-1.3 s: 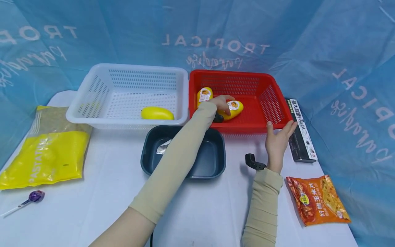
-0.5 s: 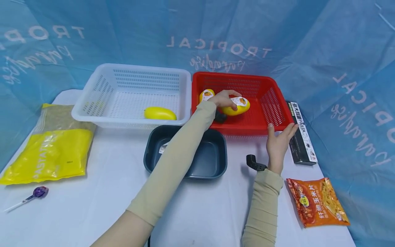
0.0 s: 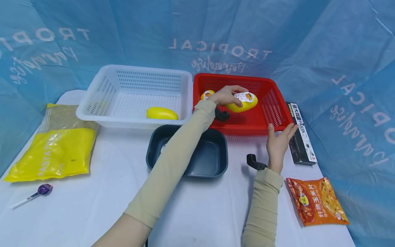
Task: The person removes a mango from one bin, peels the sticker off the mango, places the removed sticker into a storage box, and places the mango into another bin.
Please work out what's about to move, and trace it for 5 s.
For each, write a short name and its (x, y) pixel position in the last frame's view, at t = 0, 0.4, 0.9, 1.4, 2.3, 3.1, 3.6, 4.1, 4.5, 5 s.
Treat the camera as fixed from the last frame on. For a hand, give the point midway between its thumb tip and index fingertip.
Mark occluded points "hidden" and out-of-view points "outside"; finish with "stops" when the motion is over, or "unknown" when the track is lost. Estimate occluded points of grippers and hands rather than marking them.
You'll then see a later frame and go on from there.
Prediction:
yellow mango: (242, 102) (240, 102) (236, 104) (230, 112) (208, 139) (189, 168) (185, 194) (176, 202) (173, 202) (175, 200)
white fruit sticker: (244, 97) (242, 97) (238, 100) (232, 107) (208, 136) (189, 167) (185, 194) (175, 202) (172, 204) (173, 199)
left hand: (240, 99) (237, 99) (232, 101) (227, 109) (203, 139) (184, 168) (180, 194) (170, 202) (167, 203) (167, 194)

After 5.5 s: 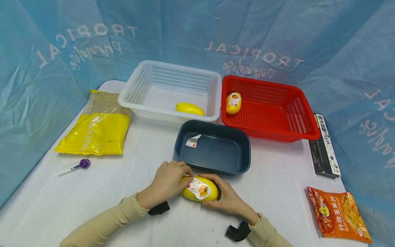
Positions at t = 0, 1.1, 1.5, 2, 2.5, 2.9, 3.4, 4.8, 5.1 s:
white fruit sticker: (199, 189) (210, 172) (204, 147) (195, 154) (200, 159) (200, 157) (199, 157) (199, 154) (194, 154)
left hand: (187, 178) (203, 161) (200, 142) (193, 149) (198, 154) (197, 150) (195, 155) (193, 155) (192, 129)

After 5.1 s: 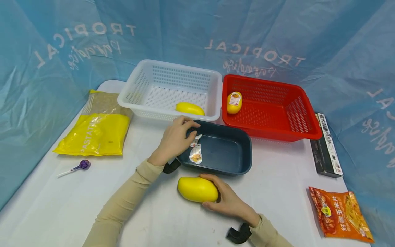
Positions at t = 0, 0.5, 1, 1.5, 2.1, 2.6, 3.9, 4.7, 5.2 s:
yellow mango: (197, 189) (198, 189) (196, 193) (193, 192) (193, 166) (206, 121) (201, 82) (195, 78) (194, 87)
left hand: (193, 130) (142, 98) (126, 98) stops
right hand: (197, 188) (197, 188) (194, 192) (193, 190) (194, 167) (206, 122) (200, 82) (194, 79) (191, 86)

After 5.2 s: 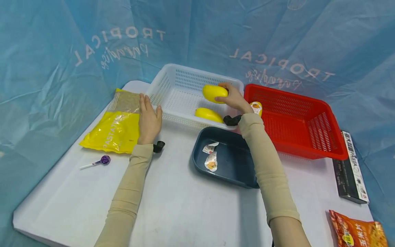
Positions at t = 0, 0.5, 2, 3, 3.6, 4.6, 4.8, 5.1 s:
yellow mango: (215, 93) (213, 103) (213, 109) stops
left hand: (149, 101) (149, 101) (150, 101) (163, 109) (206, 130) (245, 151) (255, 145) (262, 127)
right hand: (213, 92) (209, 101) (211, 106) (230, 134) (245, 137) (330, 142) (331, 144) (332, 146)

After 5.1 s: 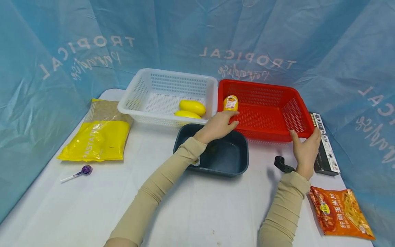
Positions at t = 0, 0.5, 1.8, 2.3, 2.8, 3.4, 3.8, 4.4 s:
yellow mango: (231, 105) (231, 105) (231, 105) (234, 106) (237, 106) (236, 105) (236, 106) (239, 108)
left hand: (234, 119) (235, 108) (234, 100) (233, 100) (232, 102) (237, 103) (235, 105) (237, 107)

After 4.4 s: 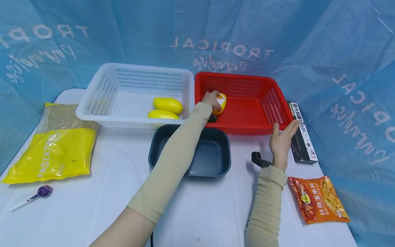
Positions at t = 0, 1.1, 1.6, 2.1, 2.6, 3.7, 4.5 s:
yellow mango: (218, 104) (222, 109) (223, 101) (225, 96) (224, 104) (202, 142) (193, 169)
left hand: (216, 103) (220, 107) (221, 99) (222, 94) (221, 102) (196, 142) (187, 169)

